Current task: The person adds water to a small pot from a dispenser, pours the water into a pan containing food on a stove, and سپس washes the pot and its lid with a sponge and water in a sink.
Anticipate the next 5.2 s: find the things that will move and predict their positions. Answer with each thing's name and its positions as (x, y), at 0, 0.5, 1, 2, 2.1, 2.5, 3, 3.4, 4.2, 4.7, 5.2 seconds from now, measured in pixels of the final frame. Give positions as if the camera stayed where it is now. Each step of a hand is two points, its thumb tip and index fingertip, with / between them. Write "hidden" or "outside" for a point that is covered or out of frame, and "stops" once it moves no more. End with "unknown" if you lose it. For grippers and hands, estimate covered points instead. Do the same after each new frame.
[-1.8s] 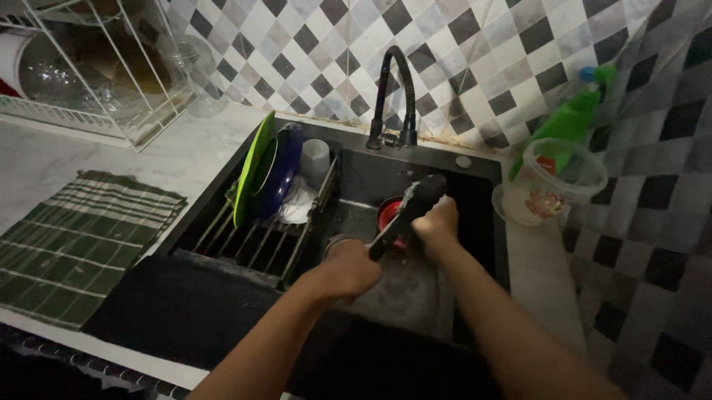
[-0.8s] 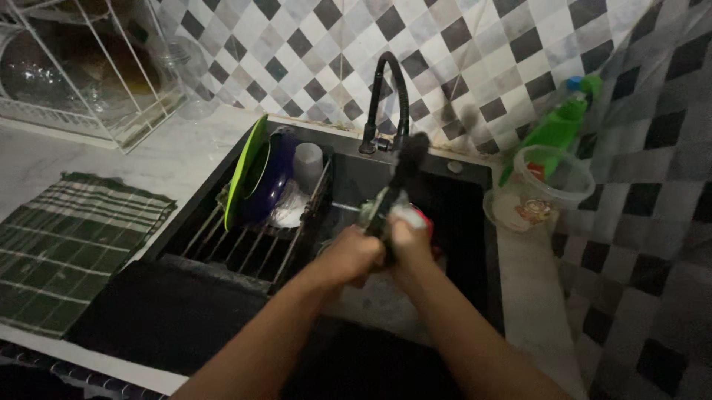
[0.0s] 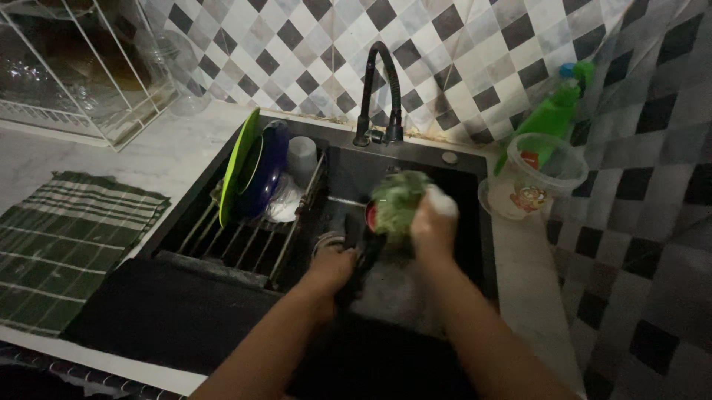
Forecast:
black kitchen tongs: (362, 267) (403, 267) (426, 277) (405, 271) (399, 267) (401, 250) (401, 219) (382, 203) (381, 201) (380, 199) (413, 206)
green soapy sponge: (400, 202) (404, 215) (418, 215) (421, 213) (420, 217) (457, 206) (389, 201) (371, 223) (384, 214) (391, 252) (401, 253)
left hand: (357, 253)/(362, 258) (375, 264)/(378, 281) (391, 265)/(390, 273) (382, 261)/(390, 265) (374, 257)/(378, 261) (383, 238)/(381, 258) (389, 202)/(391, 244) (393, 219)/(383, 242) (375, 232)/(367, 241) (373, 207)/(377, 241) (378, 223)/(389, 248)
right hand: (430, 191)/(418, 198) (398, 199)/(393, 201) (425, 196)/(421, 196) (436, 197)/(432, 199) (429, 203)/(424, 204) (459, 188)/(445, 193) (393, 201)/(386, 205) (385, 221)/(382, 214) (391, 186)/(386, 190) (394, 237)/(389, 232) (388, 210)/(396, 213)

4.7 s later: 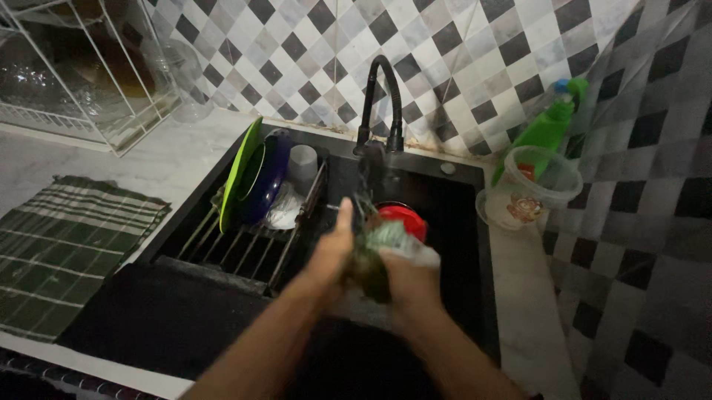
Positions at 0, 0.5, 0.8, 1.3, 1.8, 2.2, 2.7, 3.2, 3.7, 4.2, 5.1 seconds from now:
black kitchen tongs: (367, 206) (399, 212) (401, 206) (383, 222) (338, 207) (324, 215) (355, 224) (370, 230) (371, 237) (358, 247) hidden
green soapy sponge: (378, 258) (388, 258) (405, 226) (412, 227) (373, 241) (411, 225) (545, 163) hidden hidden hidden hidden
left hand: (360, 214)/(365, 246) (365, 229)/(376, 253) (384, 222)/(386, 262) (387, 239)/(371, 278) (357, 213)/(370, 233) (351, 212)/(365, 223) (361, 216)/(371, 235) (373, 218)/(390, 233) (379, 221)/(390, 233) (360, 238)/(370, 241) (374, 196)/(367, 201)
right hand: (381, 243)/(376, 238) (375, 216)/(383, 219) (409, 180)/(406, 198) (420, 194)/(419, 215) (378, 202)/(374, 212) (422, 190)/(429, 199) (539, 139)/(564, 132) (409, 150)/(407, 147) (391, 151)/(387, 138) (386, 225)/(390, 216) (364, 190)/(351, 196)

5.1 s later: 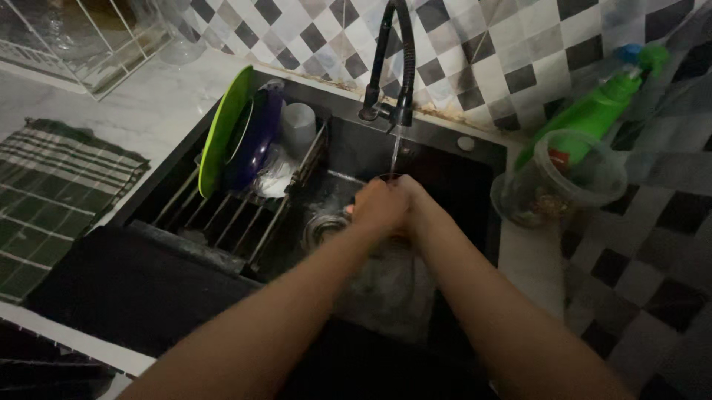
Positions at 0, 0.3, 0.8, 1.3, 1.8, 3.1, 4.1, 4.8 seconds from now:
black kitchen tongs: hidden hidden (375, 200) (382, 208) (389, 216) (379, 223) (398, 214) (389, 232)
left hand: (400, 194)/(390, 195) (397, 192)/(398, 182) (372, 191)/(368, 194) (379, 183)/(376, 188) (381, 196)/(369, 209) (367, 198)/(377, 210) (377, 199)/(371, 211) (398, 230)/(379, 226)
right hand: (389, 183)/(373, 187) (380, 187)/(364, 190) (378, 176)/(364, 180) (378, 173)/(365, 180) (388, 198)/(380, 197) (383, 240)/(380, 214) (401, 235)/(415, 214) (394, 241)/(384, 241)

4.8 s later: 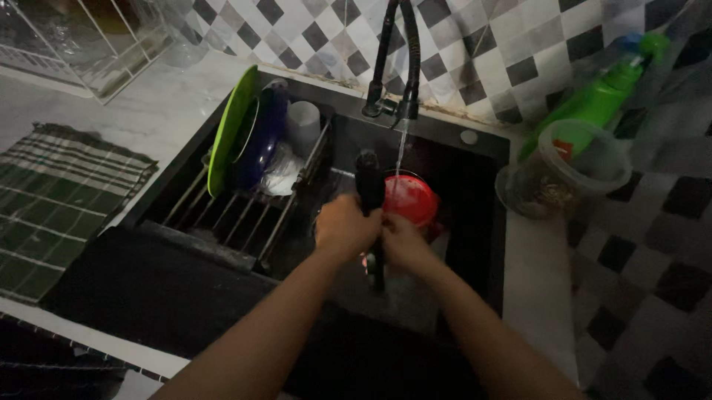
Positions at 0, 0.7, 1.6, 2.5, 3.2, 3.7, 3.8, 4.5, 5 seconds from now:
black kitchen tongs: (373, 217) (369, 209) (345, 204) (338, 217) (372, 222) (223, 300) (223, 298) (165, 296) (165, 296)
red pot lid: (407, 201) (407, 201) (407, 201) (407, 201) (407, 201) (407, 201) (407, 201) (413, 221) (362, 219)
left hand: (380, 214)/(362, 212) (367, 217)/(355, 217) (354, 232)/(358, 234) (325, 219)/(331, 221) (289, 234)/(303, 232) (262, 209)/(268, 203) (272, 214)/(279, 210) (350, 222)/(360, 219) (349, 226)/(353, 224)
right hand: (379, 226)/(369, 226) (375, 191)/(375, 194) (337, 188)/(349, 198) (340, 184)/(336, 197) (369, 184)/(351, 195) (273, 292)/(276, 257) (284, 281)/(289, 260) (417, 234)/(414, 227) (371, 229)/(375, 222)

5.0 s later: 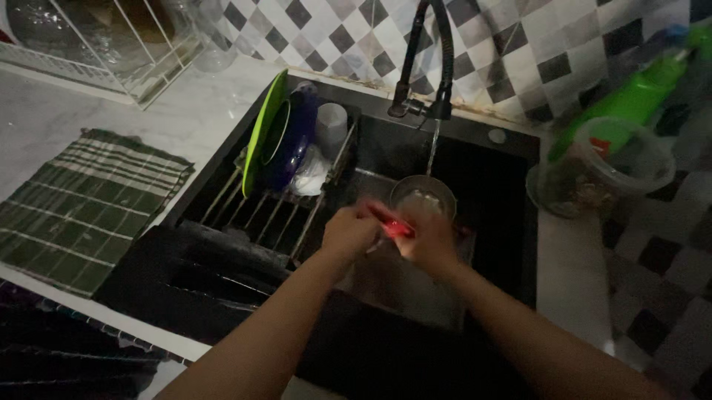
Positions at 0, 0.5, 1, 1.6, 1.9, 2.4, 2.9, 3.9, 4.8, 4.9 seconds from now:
red pot lid: (389, 221) (353, 218) (394, 194) (367, 198) (374, 219) (413, 224) (368, 226) (207, 94) (193, 65) (193, 65)
small red pot with steel interior: (424, 203) (424, 203) (424, 203) (424, 203) (424, 203) (424, 203) (424, 203) (424, 203) (404, 187) (385, 195)
left hand: (373, 227)/(377, 226) (399, 186)/(398, 178) (365, 188)/(365, 198) (373, 183)/(388, 212) (356, 200)/(366, 209) (379, 239)/(383, 238) (358, 203)/(352, 206) (268, 153)/(220, 143) (294, 169)/(276, 166) (301, 173)/(295, 170)
right hand: (395, 231)/(399, 224) (405, 176)/(387, 189) (428, 167)/(411, 175) (377, 204)/(377, 198) (415, 219)/(407, 213) (451, 206)/(447, 182) (379, 242)/(379, 224) (273, 89)/(271, 89) (398, 213)/(405, 217) (384, 211)/(389, 210)

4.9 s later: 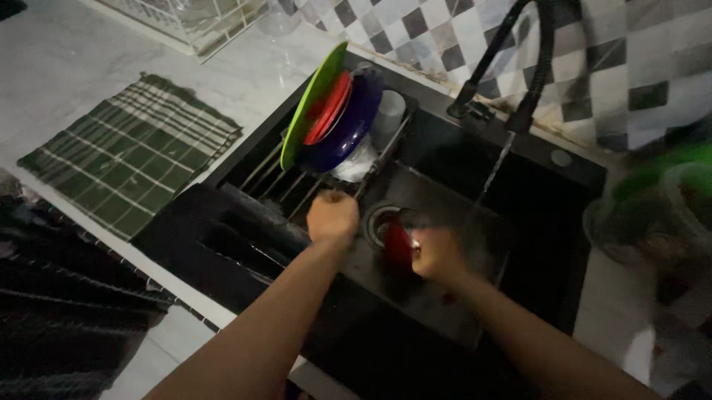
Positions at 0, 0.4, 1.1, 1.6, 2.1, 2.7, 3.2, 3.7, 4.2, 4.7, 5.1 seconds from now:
small red pot with steel interior: (428, 242) (417, 237) (450, 209) (443, 209) (426, 238) (426, 225) (436, 197) (430, 224) (404, 248) (426, 261) (419, 255)
left hand: (348, 202)/(340, 196) (429, 220)/(432, 210) (401, 204)/(403, 227) (424, 191)/(402, 198) (441, 192)/(436, 188) (405, 197)/(384, 209) (397, 204)/(380, 178) (412, 198)/(365, 176) (377, 220)/(347, 172) (397, 244)/(348, 211) (394, 232)/(384, 241)
right hand: (415, 252)/(420, 252) (450, 211)/(435, 209) (492, 209)/(477, 201) (483, 223)/(476, 215) (458, 206)/(447, 208) (447, 191)/(432, 191) (419, 260)/(400, 233) (409, 240)/(410, 229) (417, 267)/(402, 253) (408, 238)/(415, 234) (403, 249)/(393, 247)

